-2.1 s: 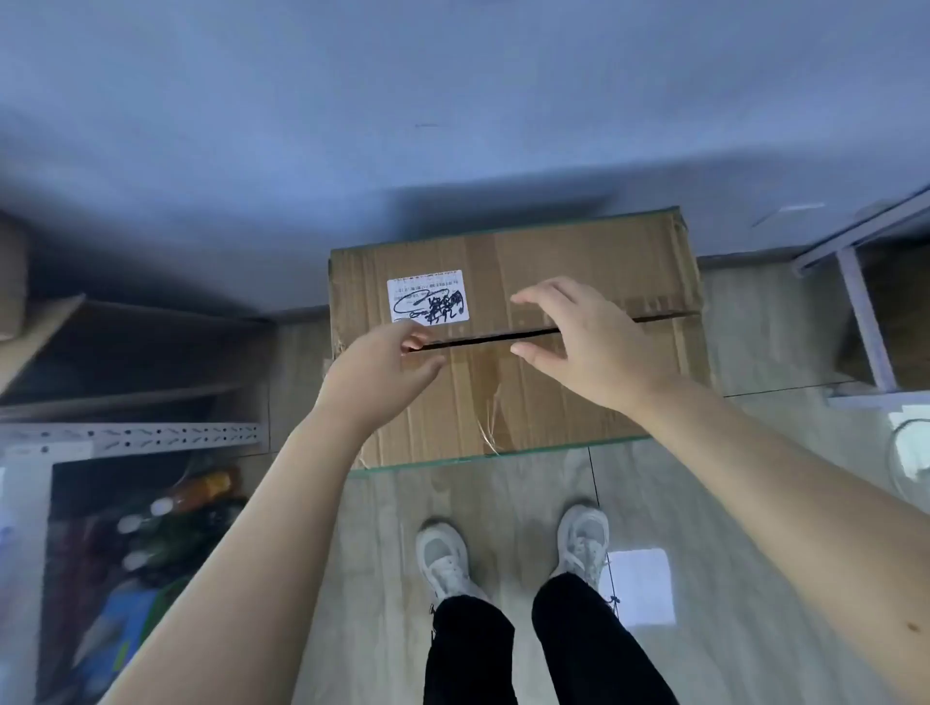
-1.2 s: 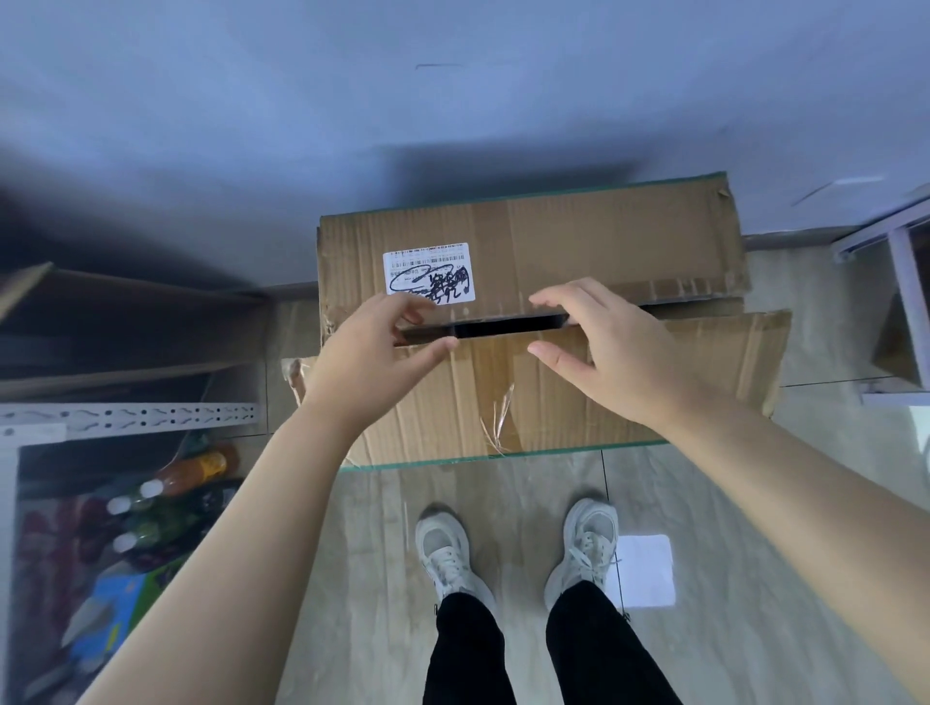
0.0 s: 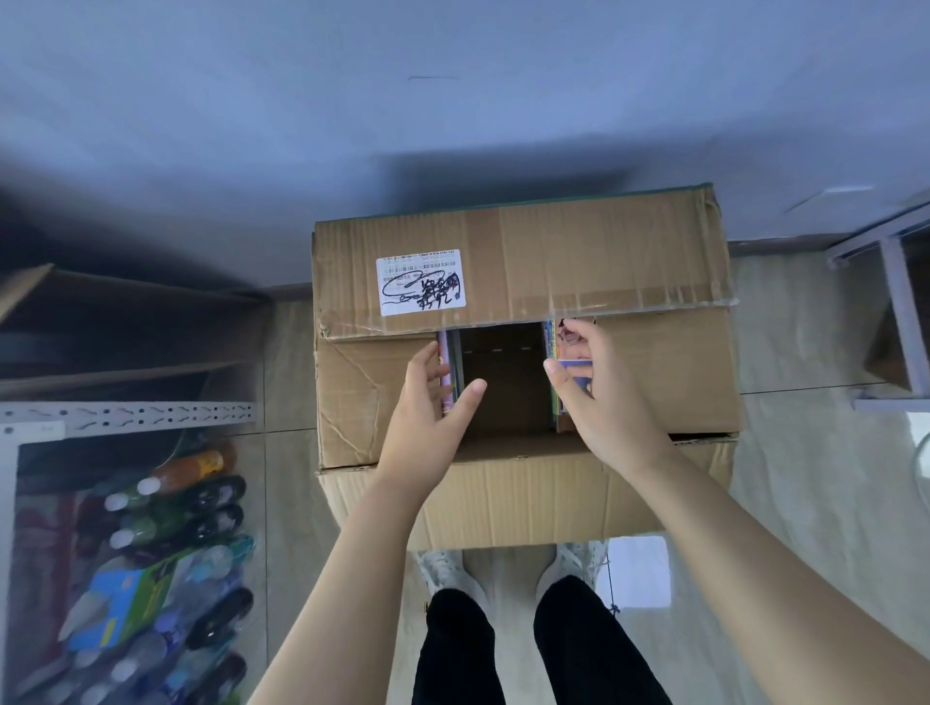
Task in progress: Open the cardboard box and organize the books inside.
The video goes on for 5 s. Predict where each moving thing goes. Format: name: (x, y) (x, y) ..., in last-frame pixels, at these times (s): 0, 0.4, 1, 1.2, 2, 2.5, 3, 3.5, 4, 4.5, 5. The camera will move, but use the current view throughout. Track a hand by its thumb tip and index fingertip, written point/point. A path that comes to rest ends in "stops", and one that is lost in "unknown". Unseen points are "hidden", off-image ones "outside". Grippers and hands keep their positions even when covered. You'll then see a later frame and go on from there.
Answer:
brown cardboard box: (523, 371) (523, 366) (523, 339) stops
left hand: (479, 381)/(439, 342) (479, 355)/(456, 333) (460, 260)/(389, 198) (465, 201)/(375, 127) (485, 279)/(416, 208) (488, 377)/(446, 293) (455, 375)/(427, 306) (434, 374)/(424, 309) (401, 380)/(372, 314) (258, 379)/(223, 363) (308, 379)/(283, 368)
right hand: (550, 361)/(562, 323) (545, 336)/(562, 328) (544, 267)/(575, 238) (540, 210)/(578, 162) (555, 267)/(594, 215) (562, 357)/(587, 300) (594, 362)/(612, 299) (642, 343)/(629, 294) (697, 336)/(698, 297) (819, 335)/(855, 323) (755, 311)/(750, 298)

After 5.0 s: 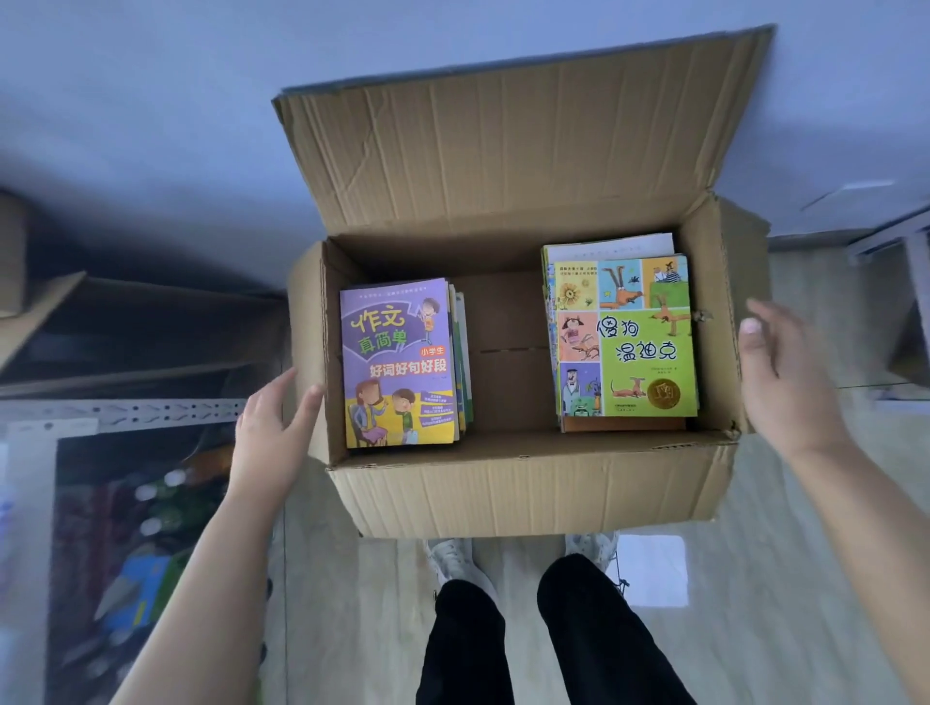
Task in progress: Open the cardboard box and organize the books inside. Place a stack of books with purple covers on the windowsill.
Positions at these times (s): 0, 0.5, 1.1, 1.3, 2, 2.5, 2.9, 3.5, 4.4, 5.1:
stack of books with purple cover: (398, 363) (398, 363) (389, 363) (389, 363) (389, 364) (435, 346) (444, 348) (442, 346) (390, 231) hidden
left hand: (317, 382)/(295, 370) (362, 382)/(330, 357) (375, 408)/(345, 374) (373, 410)/(347, 377) (380, 395)/(344, 371) (417, 378)/(377, 371) (422, 383)/(386, 388) (421, 386)/(391, 387) (333, 339)/(328, 342) unknown
right hand: (751, 317)/(751, 302) (521, 308)/(533, 286) (413, 322)/(434, 324) (423, 303)/(439, 324) (417, 323)/(436, 323) (457, 309)/(466, 310) (461, 309)/(472, 310) (462, 306)/(469, 309) (453, 132)/(460, 125) unknown

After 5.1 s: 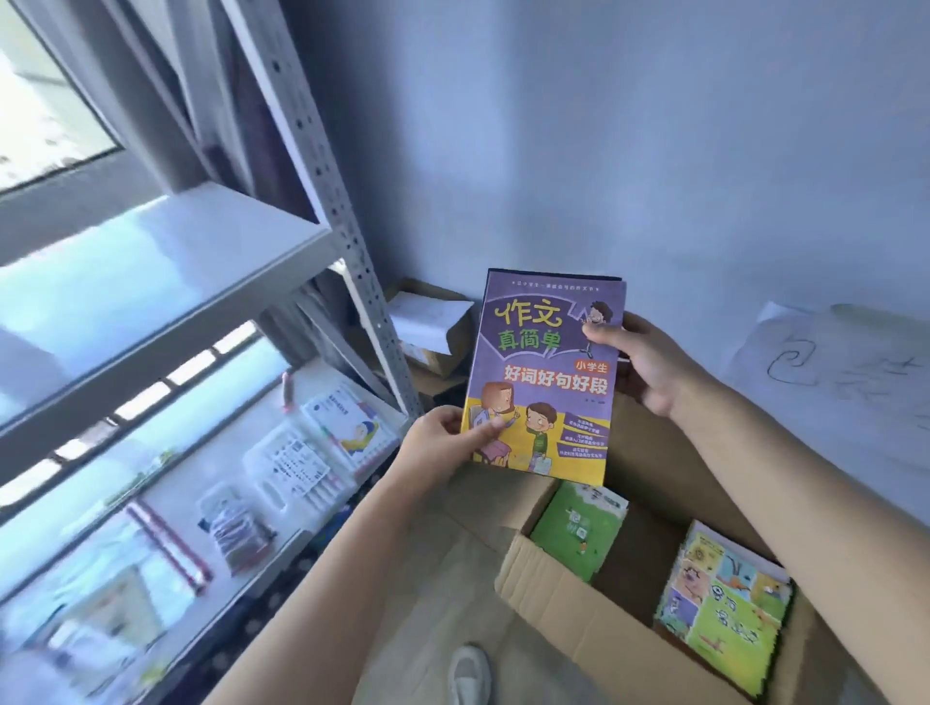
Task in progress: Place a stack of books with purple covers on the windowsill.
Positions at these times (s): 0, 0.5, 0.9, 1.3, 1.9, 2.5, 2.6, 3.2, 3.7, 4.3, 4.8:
stack of books with purple cover: (543, 375) (81, 461) outside hidden hidden hidden hidden hidden hidden outside outside
left hand: (505, 419)/(487, 427) (36, 580)/(71, 576) outside unknown
right hand: (581, 327)/(581, 319) (96, 363)/(126, 335) outside unknown

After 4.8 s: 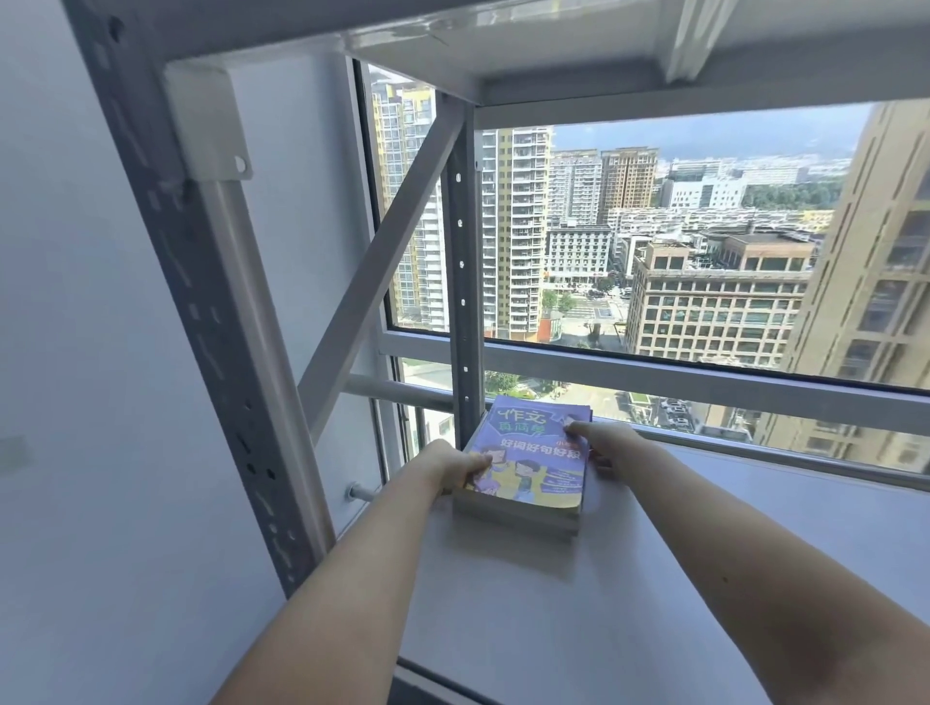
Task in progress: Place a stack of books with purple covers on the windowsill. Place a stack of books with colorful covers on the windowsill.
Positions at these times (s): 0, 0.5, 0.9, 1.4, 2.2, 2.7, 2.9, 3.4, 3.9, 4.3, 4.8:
stack of books with purple cover: (526, 461) (525, 450) (532, 442) stops
left hand: (490, 456)/(468, 473) (501, 439)/(463, 416) (601, 497)/(567, 439) outside unknown
right hand: (561, 425)/(581, 444) (574, 412)/(619, 389) (708, 504)/(752, 461) outside unknown

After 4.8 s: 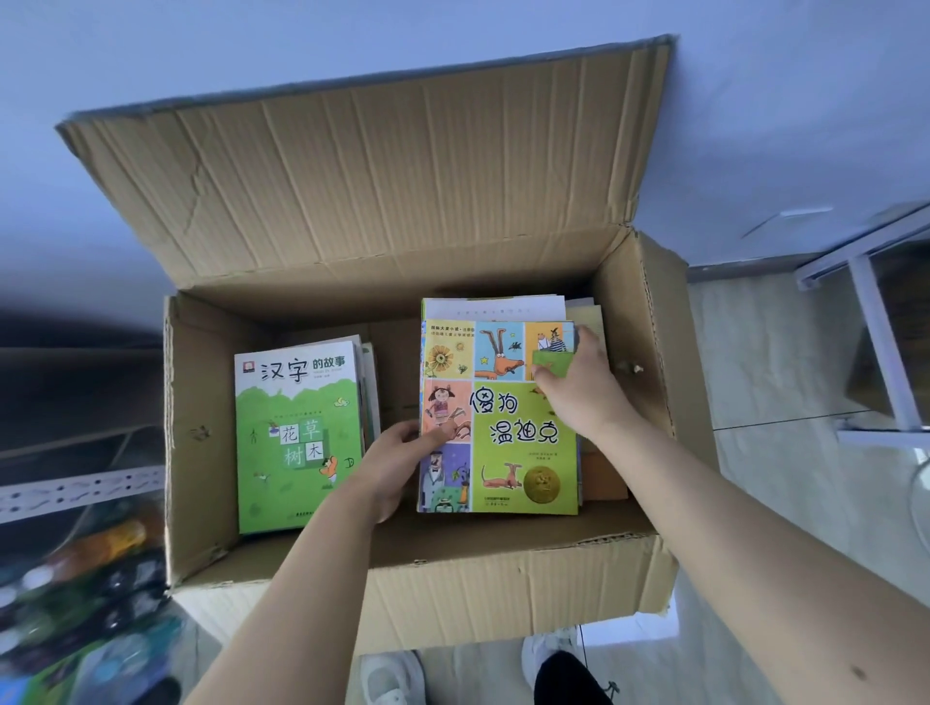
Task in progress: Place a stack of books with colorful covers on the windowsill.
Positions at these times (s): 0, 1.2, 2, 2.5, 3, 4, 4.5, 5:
stack of books with colorful cartoon cover: (498, 414) (491, 401) outside hidden hidden hidden hidden hidden
left hand: (454, 429)/(443, 431) (435, 429)/(433, 420) outside unknown
right hand: (535, 366)/(564, 332) (516, 327)/(526, 337) unknown

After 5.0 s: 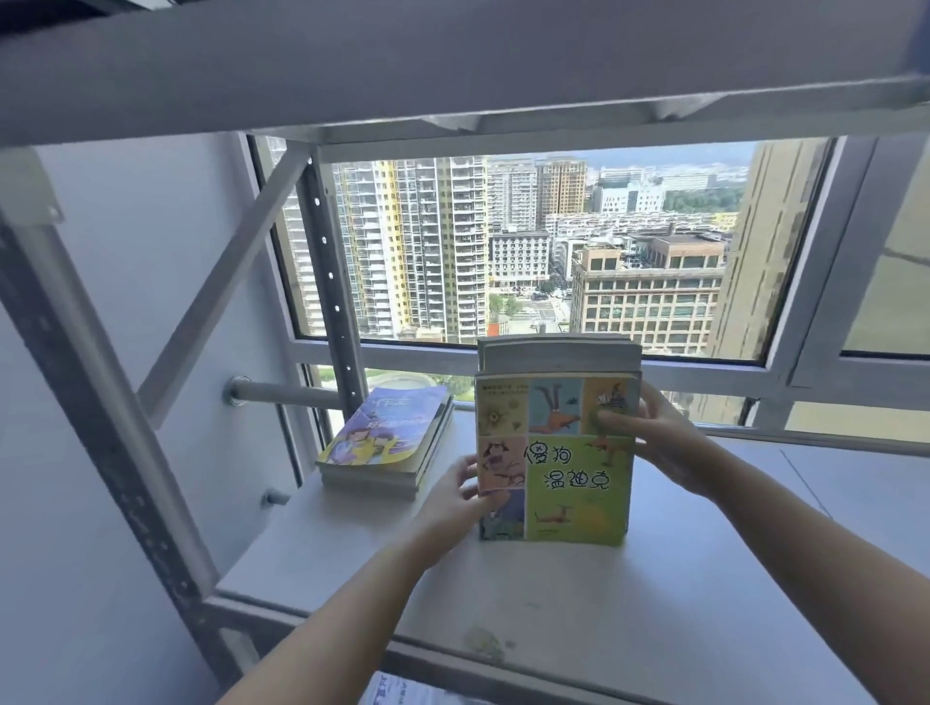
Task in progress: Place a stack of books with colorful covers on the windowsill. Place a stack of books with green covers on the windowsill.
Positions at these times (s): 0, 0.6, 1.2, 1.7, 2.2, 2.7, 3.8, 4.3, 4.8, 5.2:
stack of books with colorful cartoon cover: (555, 451) (552, 431) (514, 436) (516, 440) (500, 436) (500, 436) hidden hidden hidden hidden
left hand: (504, 497)/(494, 466) (506, 461)/(497, 466) (466, 451)/(463, 461) (470, 445)/(464, 450) (492, 413)/(466, 374) (633, 532)/(617, 474) unknown
right hand: (596, 421)/(595, 380) (590, 383)/(589, 392) (538, 406)/(549, 422) (541, 408)/(573, 412) (559, 388)/(597, 364) (731, 560)/(788, 511) unknown

